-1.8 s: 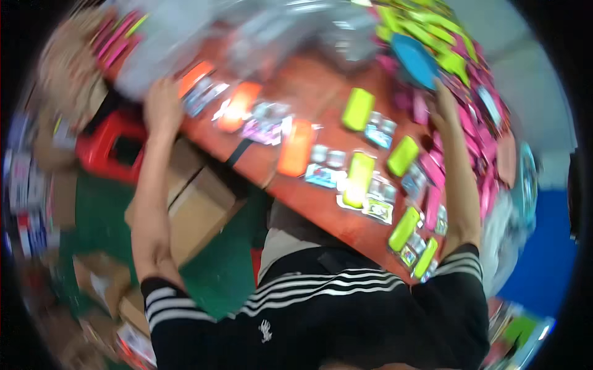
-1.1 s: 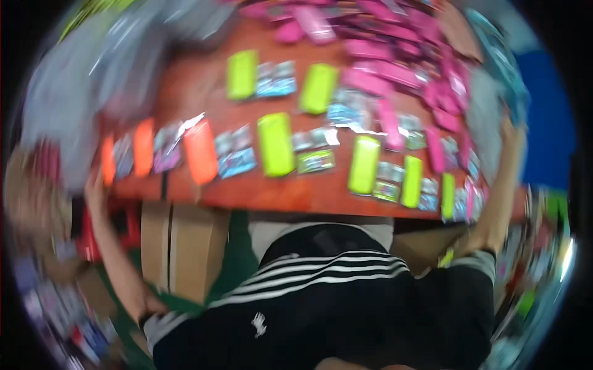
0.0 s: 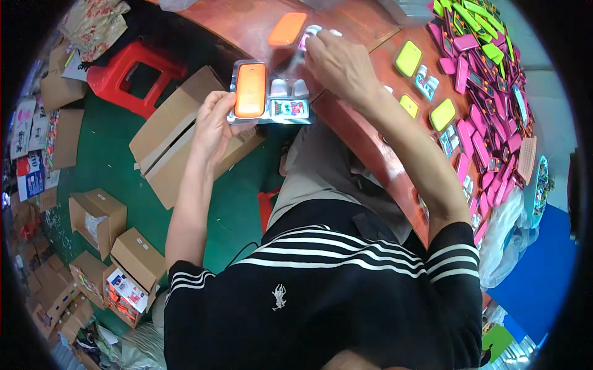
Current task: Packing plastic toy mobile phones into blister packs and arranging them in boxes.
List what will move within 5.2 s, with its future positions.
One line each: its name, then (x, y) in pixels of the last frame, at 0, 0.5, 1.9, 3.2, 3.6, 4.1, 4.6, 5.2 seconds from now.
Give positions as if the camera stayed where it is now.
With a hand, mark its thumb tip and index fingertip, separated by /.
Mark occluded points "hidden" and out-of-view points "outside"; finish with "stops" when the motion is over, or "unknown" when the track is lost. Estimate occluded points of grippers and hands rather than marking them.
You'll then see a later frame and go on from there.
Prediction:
orange toy phone blister pack: (269, 94) (259, 106) (304, 61) hidden (422, 256) (415, 274) hidden hidden
orange toy phone blister pack: (301, 35) (283, 97) (322, 53) (445, 173) (450, 305) (442, 309) (441, 315) (410, 324)
orange toy phone blister pack: (360, 84) (360, 84) hidden hidden (419, 307) hidden hidden hidden
yellow toy phone blister pack: (409, 107) (409, 107) (368, 84) (439, 228) (417, 318) (406, 293) (403, 287) (416, 300)
left hand: (230, 94)/(235, 95) (245, 88)/(262, 85) (281, 31)/(308, 30) (441, 134)/(433, 116) (457, 258)/(451, 264) (439, 275)/(433, 271) (434, 291)/(430, 285) (415, 322)/(412, 314)
right hand: (315, 54)/(316, 51) (305, 135)/(303, 122) (365, 115)/(367, 104) (450, 254)/(447, 236) (414, 328)/(416, 322) (406, 302)/(403, 298) (405, 295)/(395, 301) (403, 329)/(405, 322)

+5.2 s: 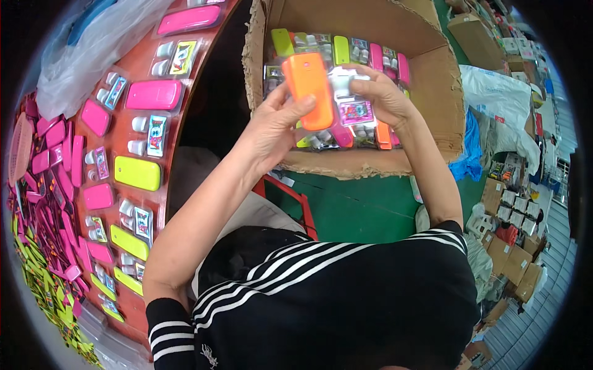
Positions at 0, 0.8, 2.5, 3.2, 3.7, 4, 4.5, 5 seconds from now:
orange toy phone blister pack: (328, 93) (339, 56) (334, 54) stops
yellow toy phone blister pack: (131, 276) (131, 276) (140, 263) (151, 260) (152, 215) (146, 205) (130, 205) hidden
yellow toy phone blister pack: (132, 230) (132, 230) (131, 233) (147, 271) (146, 227) (142, 219) (131, 219) (133, 198)
pink toy phone blister pack: (161, 79) (161, 79) (161, 79) (161, 79) (160, 85) (161, 83) (137, 135) (151, 143)
left hand: (313, 97)/(308, 80) (281, 180)/(283, 148) (137, 282)/(144, 286) (141, 277)/(141, 259) (130, 246)/(134, 224) (126, 239)/(130, 214) (119, 240)/(120, 214) (118, 219)/(125, 191)
right hand: (352, 83)/(338, 69) (342, 50)/(353, 45) (160, 214)/(151, 220) (176, 264)/(162, 267) (197, 77)/(178, 78) (206, 78)/(194, 81) (195, 128)/(184, 129) (160, 161)/(143, 148)

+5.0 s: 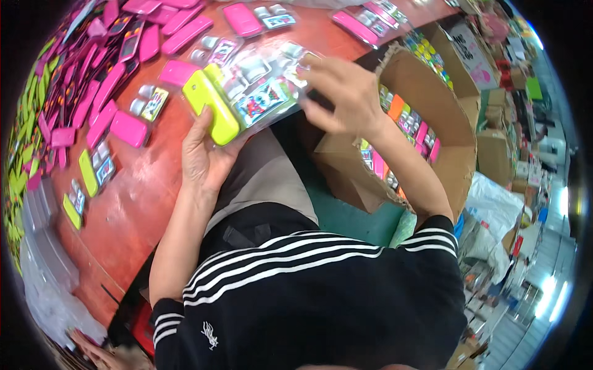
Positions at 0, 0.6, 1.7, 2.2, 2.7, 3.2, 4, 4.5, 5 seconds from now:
yellow toy phone blister pack: hidden hidden (364, 127) (382, 119) hidden hidden hidden hidden hidden
yellow toy phone blister pack: (233, 102) (210, 117) (324, 140) (357, 129) (451, 135) (462, 146) (448, 145) stops
pink toy phone blister pack: (307, 76) (303, 92) (419, 132) (430, 132) stops
left hand: (204, 107)/(220, 94) (211, 115)/(225, 99) (347, 120)/(346, 116) (372, 119)/(364, 111) (427, 141)/(410, 119) (394, 176)/(390, 157) (374, 177)/(371, 158) (367, 157)/(365, 140) (189, 90)/(189, 95)
right hand: (309, 92)/(309, 73) (310, 80)/(305, 70) (425, 138)/(423, 139) (430, 136)/(429, 136) (433, 148)/(426, 138) (446, 163)/(447, 162) (434, 158)/(431, 159) (442, 166)/(439, 162) (408, 38)/(409, 34)

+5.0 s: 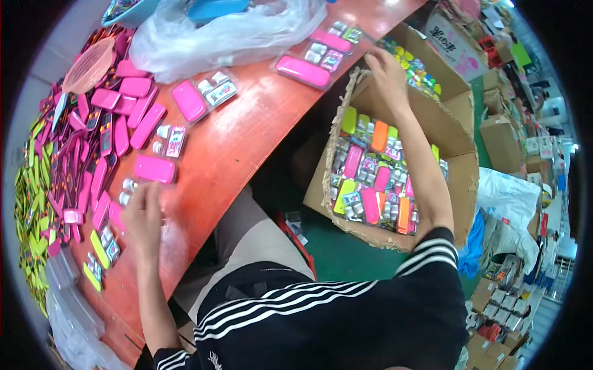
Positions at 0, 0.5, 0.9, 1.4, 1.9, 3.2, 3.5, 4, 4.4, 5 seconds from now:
pink toy phone blister pack: (309, 67) (302, 72) (290, 102) (242, 147) hidden hidden hidden hidden hidden hidden
pink toy phone blister pack: (336, 38) (332, 45) (335, 64) (276, 118) (297, 141) (347, 158) hidden hidden hidden hidden
pink toy phone blister pack: (120, 208) (120, 208) (120, 208) (120, 208) (120, 208) (120, 208) (120, 208) (135, 201) (154, 233) hidden
pink toy phone blister pack: (203, 96) (203, 96) (203, 96) (203, 96) (203, 96) (203, 96) (203, 96) (206, 90) (226, 117) (180, 224)
left hand: (159, 185)/(162, 187) (295, 76)/(299, 90) (270, 105)/(274, 111) (229, 135)/(241, 135) (282, 140)/(269, 126) (278, 203)/(277, 194) (184, 219)/(177, 207) (128, 218)/(131, 230) (146, 250)/(144, 255) (168, 247)/(163, 231)
right hand: (367, 60)/(369, 53) (352, 36)/(354, 35) (364, 59)/(361, 56) (318, 97)/(310, 92) (331, 117)/(326, 101) (353, 158)/(354, 161) (374, 127)/(382, 114) (230, 75)/(240, 65) (274, 95)/(271, 86) (205, 210)/(210, 186)

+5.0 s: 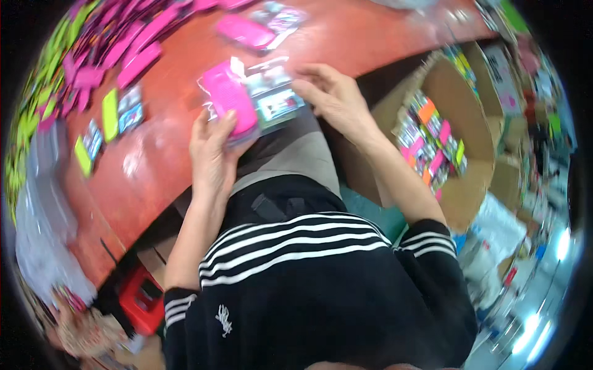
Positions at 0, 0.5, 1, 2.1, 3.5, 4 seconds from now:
pink toy phone blister pack: (259, 28) (259, 28) (259, 28) (259, 28) (208, 112) (370, 104)
pink toy phone blister pack: (250, 96) (417, 120) (418, 146) hidden hidden hidden
left hand: (231, 114)/(217, 102) (407, 127)/(378, 93) (374, 140)/(365, 132) (110, 126)/(98, 127) (189, 120)/(181, 114) (336, 115)/(324, 82)
right hand: (293, 88)/(298, 73) (423, 128)/(412, 108) (422, 150)/(418, 144) (310, 4)/(312, 1) (229, 96)/(248, 91) (400, 108)/(393, 89)

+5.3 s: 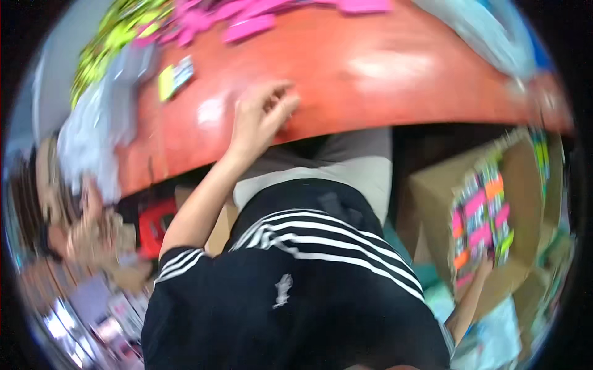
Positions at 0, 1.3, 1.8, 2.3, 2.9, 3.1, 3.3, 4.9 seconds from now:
yellow toy phone blister pack: (175, 79) (332, 77) (440, 166) (497, 259) (481, 262) (479, 261) (478, 259) (485, 255)
left hand: (292, 103)/(286, 90) (319, 95)/(313, 95) (444, 175)/(438, 174) (452, 227)/(454, 220) (439, 220)/(441, 216) stops
right hand: (481, 248)/(482, 250) (413, 163)/(410, 133) (468, 225)/(467, 206) (490, 271)/(492, 264) (475, 271)/(475, 270) (473, 270)/(472, 270) (469, 271)/(470, 269) (472, 252)/(475, 258)

